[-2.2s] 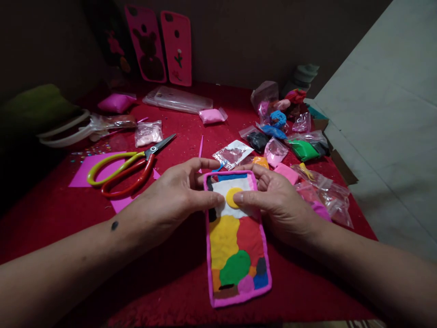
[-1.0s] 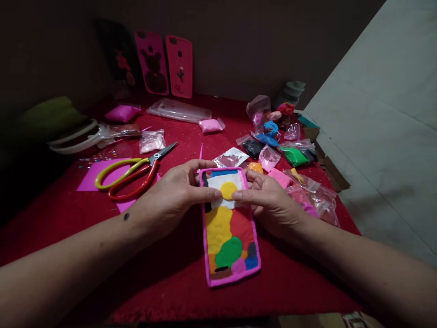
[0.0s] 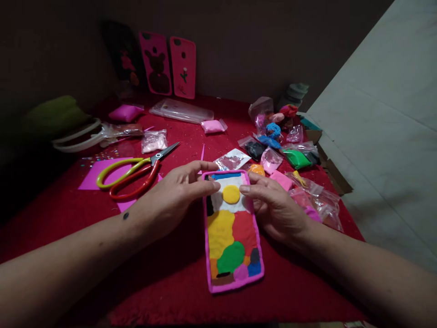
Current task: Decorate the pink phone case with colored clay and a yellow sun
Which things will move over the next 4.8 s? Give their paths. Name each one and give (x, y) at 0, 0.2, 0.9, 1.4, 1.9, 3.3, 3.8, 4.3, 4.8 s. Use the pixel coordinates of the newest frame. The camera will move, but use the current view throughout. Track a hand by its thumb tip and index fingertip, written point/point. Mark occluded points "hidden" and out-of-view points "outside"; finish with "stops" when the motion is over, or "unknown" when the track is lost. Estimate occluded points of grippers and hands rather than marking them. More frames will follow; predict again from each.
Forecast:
pink phone case covered in colored clay: (232, 230) (232, 231) (233, 237) (233, 240) (233, 244) (225, 242) stops
left hand: (226, 184)/(224, 170) (224, 175)/(224, 170) (218, 169)/(220, 178) (218, 170)/(221, 182) (217, 173)/(216, 184) (195, 168)/(199, 168) (205, 176)/(199, 191) (204, 172)/(198, 186) (205, 172)/(198, 188)
right hand: (236, 190)/(235, 179) (240, 185)/(236, 181) (240, 179)/(240, 183) (239, 178)/(234, 177) (240, 182)/(233, 185) (242, 182)/(251, 194) (241, 185)/(248, 196) (242, 181)/(246, 191) (247, 175)/(245, 181)

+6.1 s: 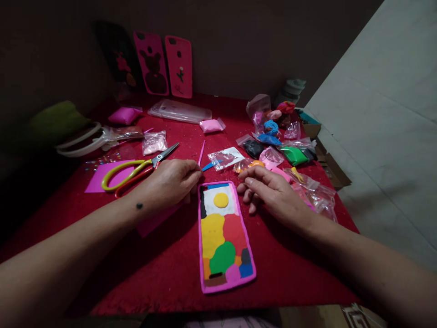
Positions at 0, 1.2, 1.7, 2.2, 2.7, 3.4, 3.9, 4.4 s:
small clear bag of orange-brown clay: (324, 201) (324, 201) (324, 201) (324, 201) (324, 201) (326, 206) (358, 173) (305, 189)
right hand: (245, 180)/(240, 180) (370, 114)/(367, 114) (334, 145)/(330, 141) (309, 181)/(301, 178) (326, 172)/(318, 171) (316, 194)/(326, 197) (364, 159)/(354, 158) (296, 158)/(299, 165)

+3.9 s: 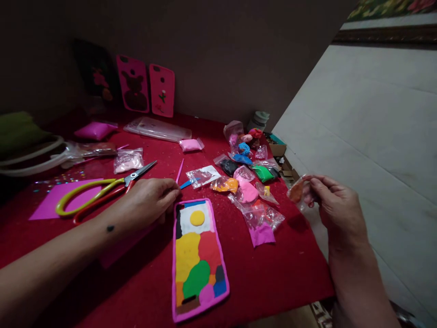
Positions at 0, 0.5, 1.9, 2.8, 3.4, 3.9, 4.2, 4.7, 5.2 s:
small clear bag of orange-brown clay: (300, 191) (261, 206) (212, 211) stops
right hand: (307, 179)/(302, 178) (260, 179)/(264, 185) (214, 189)/(217, 189) stops

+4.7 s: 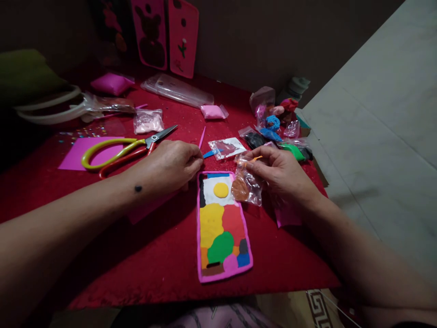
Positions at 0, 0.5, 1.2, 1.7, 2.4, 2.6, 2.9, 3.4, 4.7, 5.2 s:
small clear bag of orange-brown clay: (247, 183) (246, 183) (246, 184) (246, 184) (244, 185) (245, 185) (246, 185) (251, 184) (352, 141) (349, 139)
left hand: (203, 162)/(200, 174) (203, 162)/(201, 173) (203, 163)/(201, 172) (203, 162)/(201, 173) (204, 162)/(197, 175) (204, 162)/(198, 175) (204, 163)/(200, 174) (196, 159)/(200, 161) unknown
right hand: (241, 162)/(244, 163) (241, 163)/(245, 164) (240, 163)/(244, 162) (241, 164)/(244, 162) (242, 164)/(243, 163) (242, 165)/(243, 163) (242, 164)/(244, 164) (251, 159)/(252, 166) (359, 119)/(358, 135) (352, 122)/(347, 140)

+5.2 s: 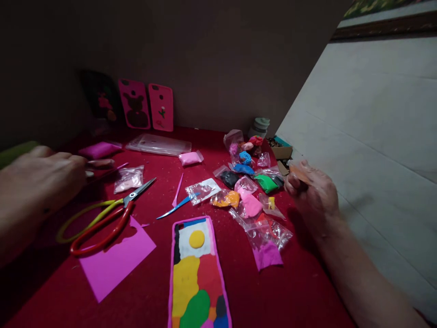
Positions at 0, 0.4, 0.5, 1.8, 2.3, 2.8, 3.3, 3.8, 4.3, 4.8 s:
small clear bag of orange-brown clay: (300, 174) (280, 189) (270, 197) (272, 196) (273, 205) (257, 265) (248, 260) (247, 273) stops
clear bag of dark brown clay: hidden hidden (169, 215) hidden hidden (87, 203) stops
right hand: (296, 161)/(299, 175) (279, 170)/(283, 178) (270, 177)/(274, 187) (278, 176)/(281, 189) (273, 180)/(275, 180) (241, 234)/(235, 211) (243, 241)/(236, 226) (244, 235)/(243, 247) (243, 246)/(239, 253) (241, 244)/(238, 239)

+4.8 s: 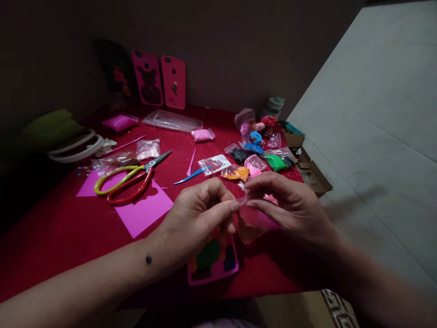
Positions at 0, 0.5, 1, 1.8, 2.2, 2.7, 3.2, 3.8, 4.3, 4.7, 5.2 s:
small clear bag of orange-brown clay: (253, 220) (252, 223) (250, 229) (249, 219) (247, 222) (244, 219) (245, 199) (235, 193) (242, 193) (241, 188) (236, 188)
left hand: (243, 202)/(230, 211) (247, 208)/(240, 227) (252, 218)/(244, 243) (245, 219)/(245, 236) (247, 232)/(247, 246) (247, 219)/(245, 233) (249, 211)/(242, 219) (237, 201)/(225, 210) (242, 201)/(226, 201) (232, 199)/(222, 196) (232, 200)/(244, 201)
right hand: (249, 199)/(247, 195) (252, 201)/(245, 213) (249, 210)/(245, 216) (235, 235)/(254, 237) (252, 233)/(256, 248) (255, 217)/(258, 236) (248, 216)/(246, 228) (257, 222)/(253, 216) (253, 177)/(250, 187) (253, 173)/(251, 179) (243, 186)/(247, 187)

